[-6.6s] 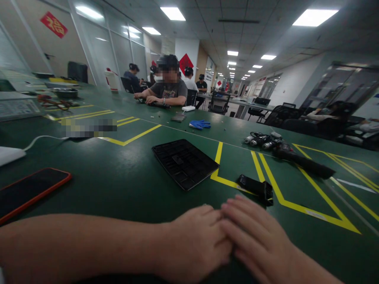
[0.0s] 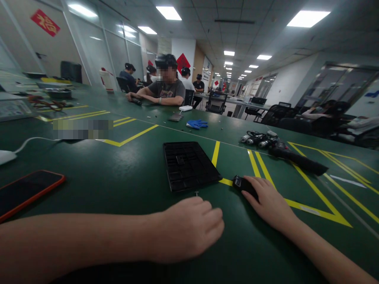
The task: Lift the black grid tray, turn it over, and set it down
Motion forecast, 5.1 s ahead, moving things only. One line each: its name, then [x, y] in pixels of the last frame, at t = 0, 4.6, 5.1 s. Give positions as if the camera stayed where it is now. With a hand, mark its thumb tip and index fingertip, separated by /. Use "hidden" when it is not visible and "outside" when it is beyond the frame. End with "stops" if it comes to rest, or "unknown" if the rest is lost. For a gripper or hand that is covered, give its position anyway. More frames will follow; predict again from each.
black grid tray: [189, 166] [241, 216] [241, 220]
left hand: [209, 240]/[222, 234] [214, 193]/[214, 195] [206, 184]/[206, 180]
right hand: [243, 191]/[242, 178] [286, 206]/[276, 217] unknown

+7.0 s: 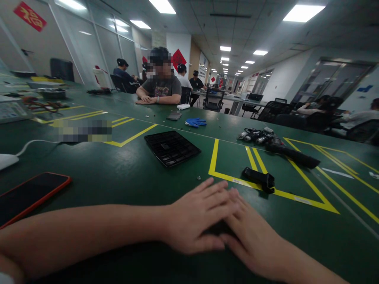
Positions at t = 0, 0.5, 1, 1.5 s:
left hand: [221, 244]/[238, 209] outside [205, 184]/[203, 181] [178, 135]/[176, 139]
right hand: [220, 239]/[209, 205] [202, 278]/[182, 267] [255, 178]/[253, 167] [253, 178]/[252, 169]

